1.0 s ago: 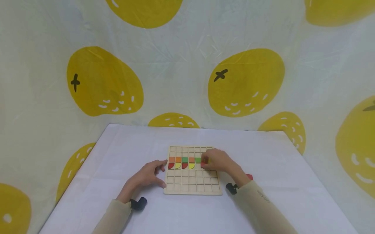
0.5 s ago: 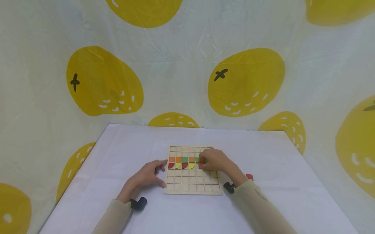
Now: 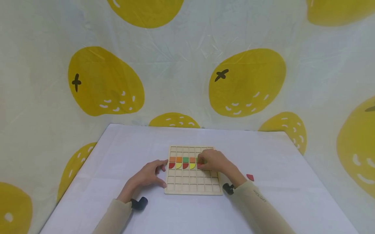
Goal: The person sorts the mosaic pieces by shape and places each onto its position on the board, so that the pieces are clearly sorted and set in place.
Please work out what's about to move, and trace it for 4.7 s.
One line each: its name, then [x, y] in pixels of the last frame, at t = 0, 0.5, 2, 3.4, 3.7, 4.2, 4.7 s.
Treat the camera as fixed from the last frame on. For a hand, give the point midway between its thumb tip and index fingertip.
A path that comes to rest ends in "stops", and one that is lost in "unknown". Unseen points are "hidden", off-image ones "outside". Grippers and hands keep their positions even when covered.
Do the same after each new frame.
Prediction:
right hand: [202, 168] [202, 168] [203, 167] [226, 166] [241, 168] [254, 177] [253, 175]

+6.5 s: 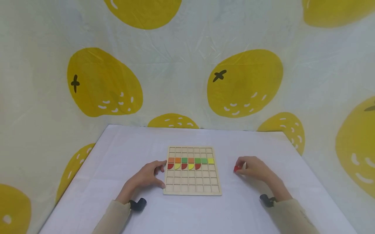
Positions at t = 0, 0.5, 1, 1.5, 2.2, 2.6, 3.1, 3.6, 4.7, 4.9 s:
red quarter-circle mosaic piece: [236, 168] [226, 167] [218, 166] [212, 165] [209, 166] [208, 166] [205, 166] stops
right hand: [240, 172] [230, 170] [222, 169] [215, 168] [212, 168] [211, 168] stops

